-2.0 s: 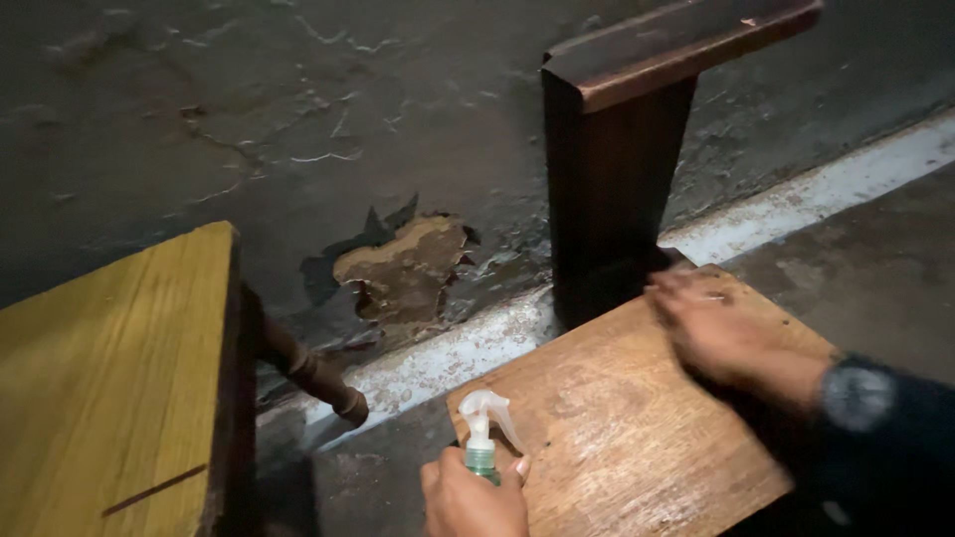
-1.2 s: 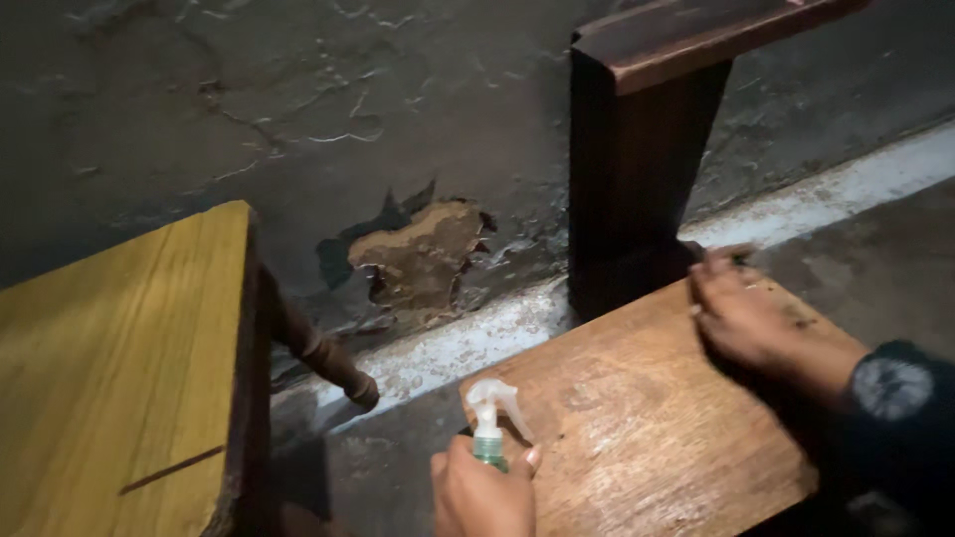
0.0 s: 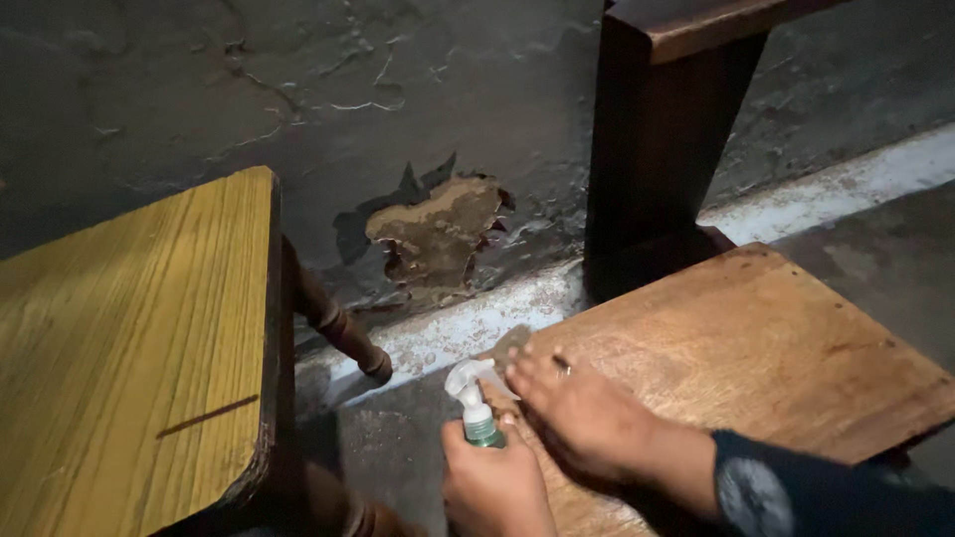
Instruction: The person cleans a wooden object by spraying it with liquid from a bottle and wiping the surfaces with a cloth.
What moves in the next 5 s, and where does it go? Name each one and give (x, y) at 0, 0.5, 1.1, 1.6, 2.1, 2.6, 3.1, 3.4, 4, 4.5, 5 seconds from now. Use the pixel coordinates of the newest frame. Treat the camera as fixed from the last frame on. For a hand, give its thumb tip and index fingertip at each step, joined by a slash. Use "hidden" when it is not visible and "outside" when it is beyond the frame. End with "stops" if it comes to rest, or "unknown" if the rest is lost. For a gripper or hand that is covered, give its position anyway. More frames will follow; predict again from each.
small gray-brown cloth: (513, 348) (673, 495) (611, 510) (697, 490) (735, 360) (556, 392) (665, 293) (599, 415) (668, 304) (601, 418) hidden
right hand: (543, 419)/(517, 366) outside outside (738, 489)/(714, 468) (794, 316)/(776, 298) (589, 463)/(563, 395) (692, 347)/(664, 303) (643, 493)/(613, 416) (689, 331)/(660, 296) (610, 470)/(577, 409) (735, 292)/(737, 245)

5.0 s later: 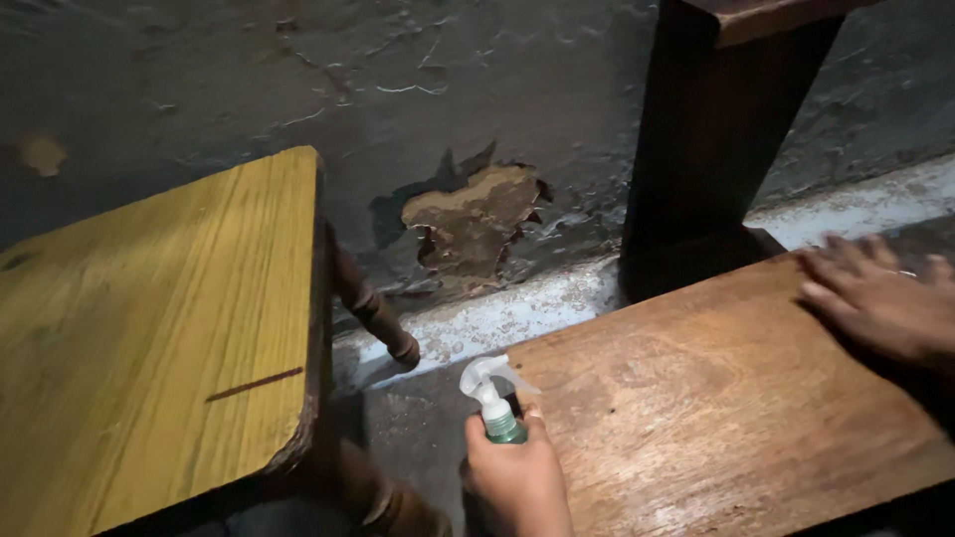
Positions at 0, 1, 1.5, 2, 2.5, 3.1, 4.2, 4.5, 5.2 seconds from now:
green spray bottle with white trigger: (500, 422) (503, 419) (506, 420) (503, 415) (502, 404) stops
small gray-brown cloth: hidden hidden hidden hidden hidden hidden (796, 338) (757, 334) (672, 323)
left hand: (534, 416)/(503, 424) (540, 413)/(507, 422) (539, 410)/(504, 420) (537, 407)/(503, 417) (542, 395)/(507, 414) stops
right hand: (790, 300)/(795, 249) (785, 317)/(791, 260) (641, 475)/(627, 388) (739, 308)/(738, 253) (654, 497)/(641, 410) (810, 320)/(818, 269) (783, 371)/(786, 305) (648, 474)/(634, 397) (678, 356)/(664, 305)

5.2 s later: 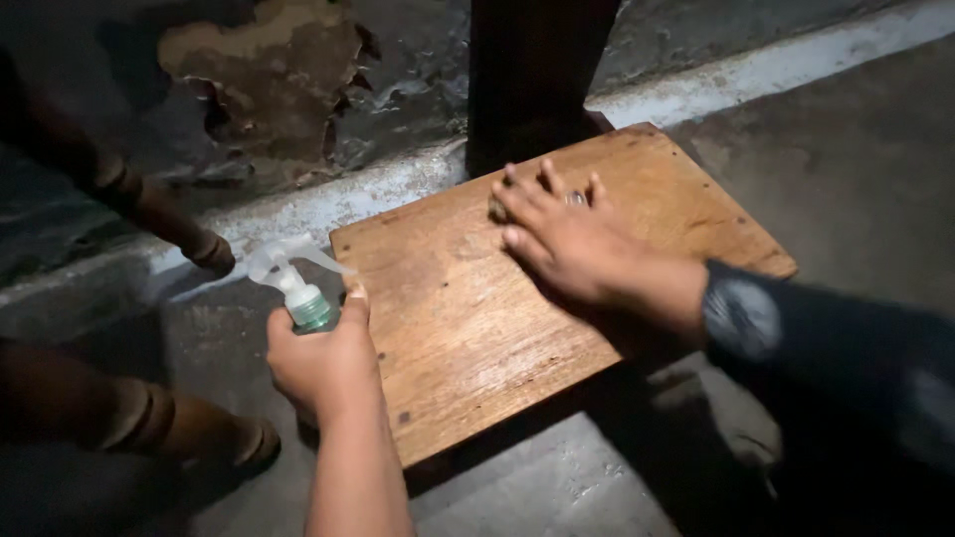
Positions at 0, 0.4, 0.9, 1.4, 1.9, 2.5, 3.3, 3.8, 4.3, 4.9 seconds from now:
small gray-brown cloth: (500, 207) (412, 282) (423, 285) (434, 289) (542, 197) (384, 288) (381, 311) (389, 389) (506, 252) (463, 322)
right hand: (503, 241)/(494, 189) (395, 377)/(386, 302) (470, 229)/(467, 185) (424, 379)/(412, 306) (529, 218)/(542, 156) (403, 305)/(371, 250) (399, 339)/(378, 285) (407, 428)/(383, 355) (521, 280)/(495, 237) (485, 390)/(452, 330)

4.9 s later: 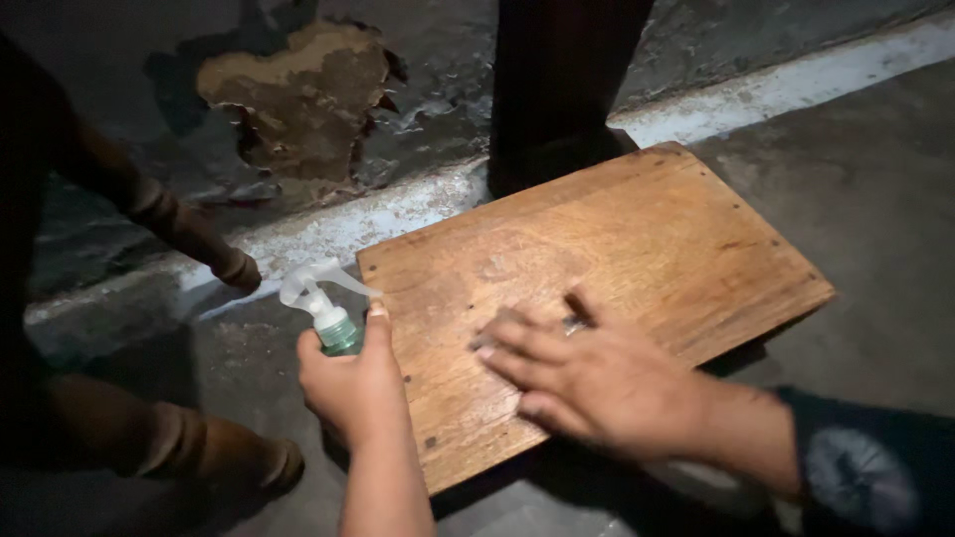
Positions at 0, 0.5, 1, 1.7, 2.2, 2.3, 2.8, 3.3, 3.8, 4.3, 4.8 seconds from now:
small gray-brown cloth: (491, 337) (557, 360) (526, 370) (525, 317) (504, 309) (500, 308) (481, 301) (495, 293) (509, 285) (660, 161) (554, 253)
right hand: (514, 408)/(479, 346) (486, 283)/(499, 211) (558, 382)/(496, 328) (534, 310)/(536, 254) (493, 233)/(496, 184) (540, 214)/(550, 167) (473, 415)/(466, 334) (611, 233)/(608, 176) (485, 357)/(468, 295) (637, 216)/(644, 169) (523, 352)/(538, 270)

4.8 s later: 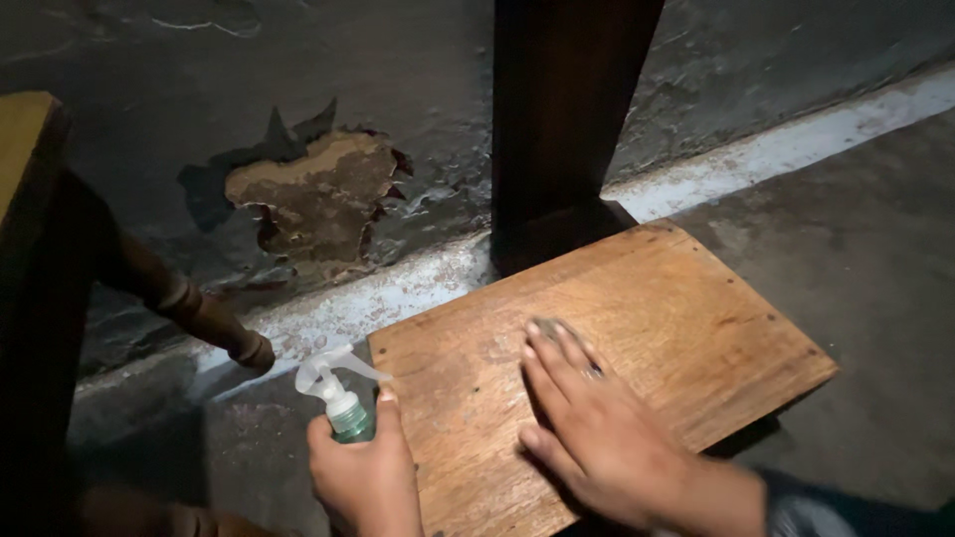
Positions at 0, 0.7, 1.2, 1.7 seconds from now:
green spray bottle with white trigger: (349, 416) (349, 413) (341, 421) (332, 425)
small gray-brown cloth: (549, 330) (581, 358) (604, 378) (587, 381)
right hand: (526, 431)/(535, 346) (638, 375)/(689, 300) (608, 319)/(597, 307) (605, 378)/(610, 354)

